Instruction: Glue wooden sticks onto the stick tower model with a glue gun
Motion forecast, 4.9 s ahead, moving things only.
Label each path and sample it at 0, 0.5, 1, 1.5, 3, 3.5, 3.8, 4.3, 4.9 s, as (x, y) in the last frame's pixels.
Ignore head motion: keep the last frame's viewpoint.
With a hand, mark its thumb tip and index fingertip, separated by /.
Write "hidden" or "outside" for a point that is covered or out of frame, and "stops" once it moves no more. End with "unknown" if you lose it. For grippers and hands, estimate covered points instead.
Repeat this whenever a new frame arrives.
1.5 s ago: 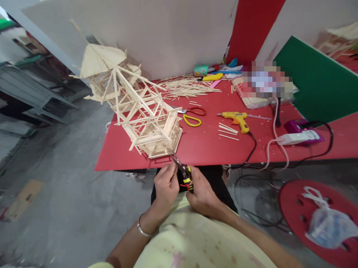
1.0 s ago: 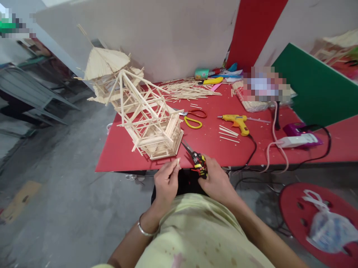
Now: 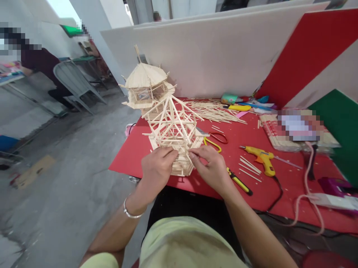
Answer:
yellow glue gun: (262, 156) (262, 156) (262, 156) (262, 156) (262, 156) (262, 156) (262, 156) (262, 156) (278, 154)
short wooden stick: (182, 152) (181, 150) (180, 152) (177, 154) (166, 151) (166, 152) (166, 154) (166, 153) (165, 151)
left hand: (173, 155)/(177, 154) (171, 159)/(178, 153) (172, 158)/(177, 152) (170, 165)/(174, 158) (159, 156)/(162, 151) (159, 156)/(161, 151) (159, 157)/(160, 151) (168, 158)/(175, 150) (160, 157)/(167, 152)
right hand: (192, 155)/(187, 152) (190, 154)/(185, 151) (188, 156)/(186, 152) (183, 158)/(180, 152) (177, 155)/(175, 153) (177, 158)/(173, 151) (174, 169)/(171, 161) (243, 175)/(246, 169) (259, 164)/(262, 162)

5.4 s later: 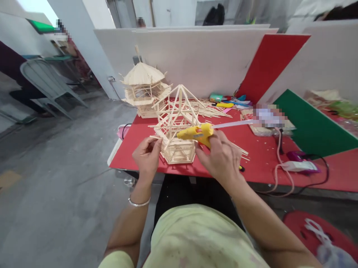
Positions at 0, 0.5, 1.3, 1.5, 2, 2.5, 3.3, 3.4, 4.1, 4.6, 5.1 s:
yellow glue gun: (199, 132) (188, 139) (188, 138) (190, 137) (190, 137) (190, 136) (190, 136) (190, 136) (216, 136) stops
short wooden stick: (156, 138) (160, 138) (160, 138) (160, 138) (166, 139) (165, 139) (167, 139) (168, 139) (186, 138) stops
left hand: (161, 139)/(160, 141) (163, 140)/(162, 139) (164, 140)/(163, 139) (164, 141)/(164, 139) (168, 142)/(168, 140) (166, 141)/(165, 140) (168, 143)/(168, 139) (169, 143)/(169, 139) (178, 140)/(183, 139) (177, 141)/(180, 140) (176, 141)/(180, 141)
right hand: (199, 144)/(207, 137) (192, 147)/(198, 141) (192, 145)/(198, 138) (191, 145)/(199, 136) (194, 145)/(200, 137) (194, 146)/(198, 136) (195, 146)/(198, 137) (195, 146)/(199, 137) (217, 146)/(225, 140) stops

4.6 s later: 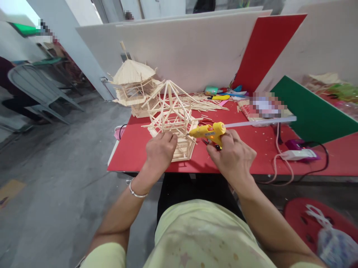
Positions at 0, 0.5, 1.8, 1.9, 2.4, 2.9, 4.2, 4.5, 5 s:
yellow glue gun: (211, 132) (209, 131) (205, 137) (208, 135) (206, 135) (208, 134) (180, 138) (196, 143) (248, 135)
short wooden stick: (181, 135) (180, 134) (180, 137) (180, 136) (179, 137) (173, 138) hidden hidden hidden
left hand: (170, 139)/(174, 138) (170, 140)/(174, 139) (169, 140)/(176, 138) (169, 140)/(175, 138) (170, 142)/(175, 140) (155, 141)/(158, 137) (162, 150)/(161, 142) (163, 152)/(157, 141) (179, 166)/(179, 167)
right hand: (212, 142)/(220, 133) (211, 142)/(219, 132) (213, 145)/(216, 140) (213, 144)/(217, 140) (212, 143)/(217, 139) (214, 143)/(218, 137) (188, 145)/(190, 140) (200, 151)/(206, 150) (248, 142)/(253, 144)

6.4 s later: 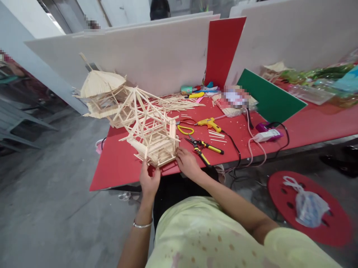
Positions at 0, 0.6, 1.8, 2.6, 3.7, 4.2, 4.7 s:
short wooden stick: hidden hidden hidden hidden (164, 153) (151, 147) (148, 136)
left hand: (158, 168)/(149, 157) (176, 171)/(166, 157) (197, 164)/(203, 159) (198, 162)/(203, 156) (159, 160)/(163, 154) (142, 157)/(148, 150) (142, 145)/(148, 142)
right hand: (178, 157)/(173, 152) (188, 148)/(183, 144) (225, 131)/(225, 133) (227, 131)/(225, 131) (174, 158)/(169, 156) (213, 137)/(213, 133) (214, 126)/(216, 124)

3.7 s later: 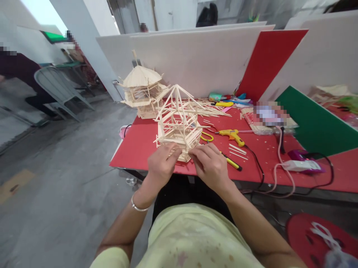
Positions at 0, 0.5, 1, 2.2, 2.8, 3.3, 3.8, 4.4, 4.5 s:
yellow glue gun: (232, 134) (232, 134) (233, 133) (212, 137) (215, 129) (199, 139) stops
short wooden stick: (183, 150) (173, 142) (173, 131) (137, 125) (162, 143) (150, 140) (153, 141) stops
left hand: (177, 155)/(183, 150) (164, 148)/(170, 143) (166, 137)/(171, 135) (141, 129)/(140, 129) (164, 143)/(162, 144) (154, 142)/(153, 143) (157, 143)/(157, 144) stops
right hand: (193, 157)/(188, 153) (234, 149)/(235, 145) (237, 138)/(240, 137) (200, 149)/(207, 146) (206, 136)/(208, 133) (199, 147)/(208, 140) (197, 146)/(205, 139) stops

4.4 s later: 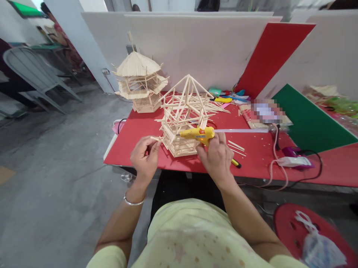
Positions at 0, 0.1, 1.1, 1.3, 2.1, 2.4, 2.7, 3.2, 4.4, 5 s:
yellow glue gun: (201, 135) (201, 135) (202, 135) (202, 135) (201, 134) (203, 134) (210, 135) (228, 135) (229, 135) (305, 148)
short wooden stick: (156, 138) (156, 139) (156, 140) (156, 140) (170, 131) (176, 131) (185, 131) (196, 133) stops
left hand: (159, 142)/(159, 143) (159, 142)/(159, 143) (158, 143)/(158, 144) (159, 143)/(159, 144) (174, 135)/(173, 134) (177, 132)/(177, 133) (182, 136)/(184, 132) (187, 134)/(189, 135) (183, 136)/(186, 136) (184, 137)/(187, 136)
right hand: (201, 144)/(209, 136) (201, 144)/(209, 136) (201, 144)/(210, 135) (201, 143)/(210, 135) (202, 144)/(209, 135) (204, 144)/(211, 136) (211, 144)/(217, 136) (225, 145)/(235, 136) (224, 144)/(234, 141) (287, 151)/(293, 161)

